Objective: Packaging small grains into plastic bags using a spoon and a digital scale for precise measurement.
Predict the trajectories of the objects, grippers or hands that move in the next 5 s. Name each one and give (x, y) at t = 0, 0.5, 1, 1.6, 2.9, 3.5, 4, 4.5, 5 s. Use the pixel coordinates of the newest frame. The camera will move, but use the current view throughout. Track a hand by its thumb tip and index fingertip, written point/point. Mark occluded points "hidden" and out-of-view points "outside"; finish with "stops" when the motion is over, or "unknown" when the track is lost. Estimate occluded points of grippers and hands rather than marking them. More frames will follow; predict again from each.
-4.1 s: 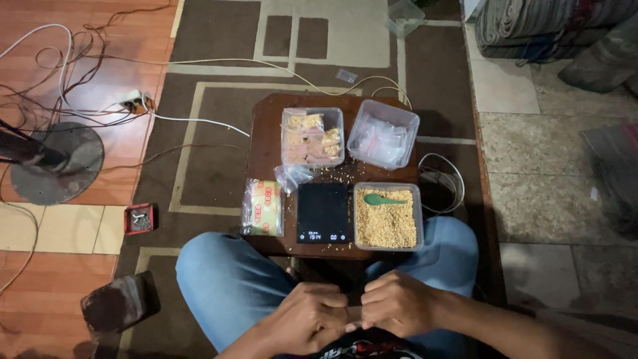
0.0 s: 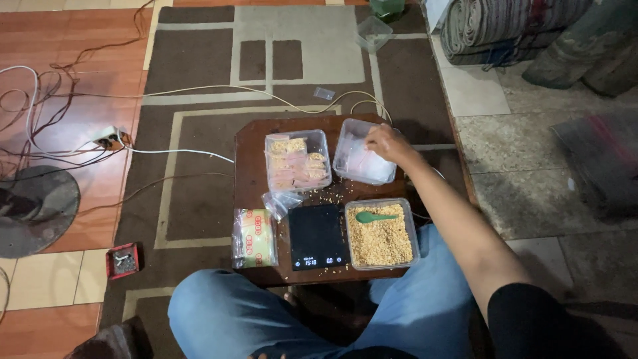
small clear plastic bag: hidden hidden (370, 150) (378, 143) (327, 275) (330, 281) (331, 282) (334, 288) (329, 283)
right hand: (366, 148)/(368, 149) (364, 161)/(371, 133) (367, 148)/(369, 152) (379, 145)/(380, 140) (327, 278)/(317, 274) (329, 289)/(320, 269) (328, 288)/(325, 270) (327, 282)/(318, 271) (329, 288)/(332, 288)

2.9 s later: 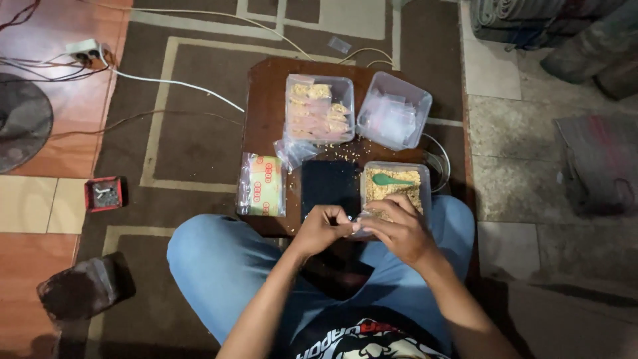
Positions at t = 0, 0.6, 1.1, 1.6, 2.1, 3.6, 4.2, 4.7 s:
small clear plastic bag: (361, 225) (365, 231) (366, 232) (366, 238) (363, 232) (373, 218) (376, 222) (365, 230)
left hand: (354, 230)/(349, 232) (357, 230)/(360, 234) (366, 225)/(367, 233) (357, 227)/(366, 225) (351, 227)/(346, 236) (370, 222)/(364, 219) (351, 215)/(343, 212) (369, 246)/(370, 233)
right hand: (365, 227)/(357, 221) (365, 237)/(360, 217) (366, 236)/(364, 218) (366, 230)/(359, 219) (367, 236)/(369, 236) (384, 214)/(365, 219) (392, 218)/(377, 228) (365, 246)/(362, 242)

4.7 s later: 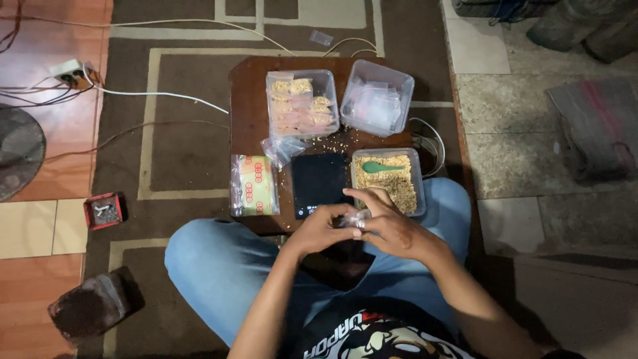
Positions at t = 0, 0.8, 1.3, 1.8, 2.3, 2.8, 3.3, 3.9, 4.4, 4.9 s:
small clear plastic bag: (354, 220) (343, 218) (328, 192) (323, 189) (329, 191) (332, 193) (336, 194) (335, 198) (338, 195) (340, 195)
green plastic spoon: (379, 168) (379, 168) (376, 167) (381, 163) (389, 166) (387, 163) (388, 164) (347, 190) (376, 173) (384, 171)
left hand: (359, 236)/(360, 223) (352, 226)/(356, 213) (343, 202)/(333, 183) (340, 196)/(326, 181) (345, 200)/(330, 182) (348, 204)/(332, 186) (346, 209)/(335, 191) stops
right hand: (354, 235)/(353, 232) (352, 232)/(350, 228) (387, 167)/(389, 163) (391, 165)/(397, 167) (393, 159)/(390, 160) (394, 155)/(390, 159) (403, 154)/(393, 159) (357, 182)/(350, 182) (382, 167)/(378, 172) (402, 163)/(391, 167)

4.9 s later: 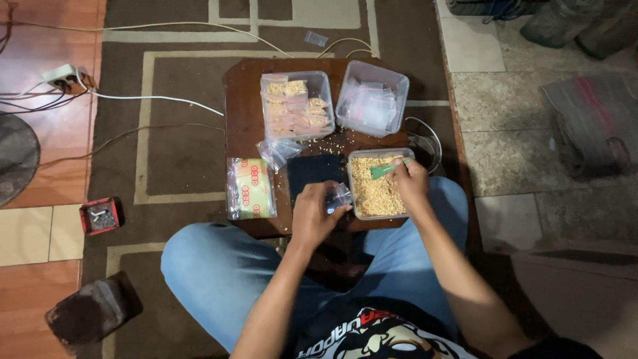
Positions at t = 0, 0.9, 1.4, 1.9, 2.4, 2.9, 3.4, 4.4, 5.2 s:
green plastic spoon: (383, 171) (377, 172) (379, 175) (376, 171) (378, 173) (374, 178) (378, 171) (351, 191) (377, 176)
right hand: (401, 162)/(390, 166) (386, 165)/(379, 171) (396, 165)/(386, 170) (391, 164)/(384, 165) (390, 166)/(383, 171) (389, 168)/(380, 171) (390, 165)/(383, 166) (363, 184)/(355, 185) (393, 170)/(382, 175)

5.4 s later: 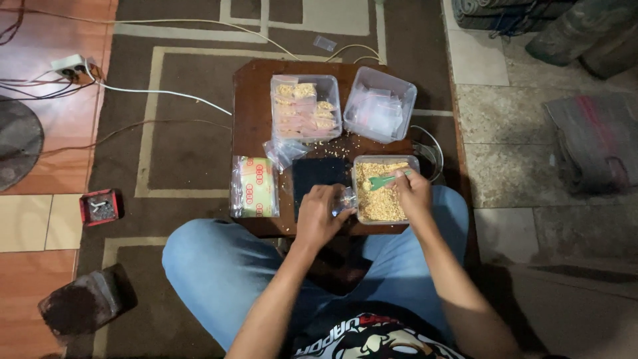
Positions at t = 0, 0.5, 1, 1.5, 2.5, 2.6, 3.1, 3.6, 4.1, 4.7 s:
green plastic spoon: (381, 182) (384, 173) (382, 178) (365, 187) (379, 181) (369, 185) (384, 176) (384, 180) (356, 193) (379, 181)
right hand: (397, 175)/(387, 176) (398, 167)/(391, 167) (400, 173)/(391, 175) (381, 178)/(375, 183) (396, 172)/(386, 178) (388, 175)/(377, 178) (393, 170)/(390, 173) (400, 173)/(390, 174) (368, 186)/(362, 189) (393, 175)/(386, 177)

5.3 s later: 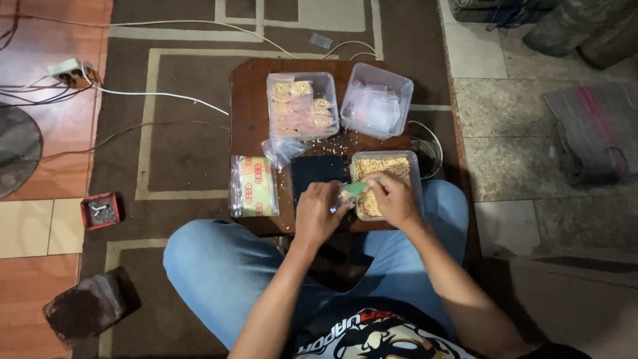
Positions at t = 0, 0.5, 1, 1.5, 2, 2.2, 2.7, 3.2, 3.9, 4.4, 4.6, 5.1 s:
green plastic spoon: (357, 187) (373, 179) (382, 176) (384, 169) (382, 175) (381, 176) (379, 170) (382, 174) (363, 185) (377, 176) stops
right hand: (371, 178)/(361, 180) (380, 174)/(375, 176) (398, 169)/(390, 172) (397, 162)/(390, 164) (397, 170)/(389, 173) (398, 169)/(387, 174) (393, 163)/(386, 165) (395, 169)/(388, 171) (380, 176)/(371, 177) (388, 172)/(385, 176) (393, 171)/(387, 175) (396, 167)/(386, 171)

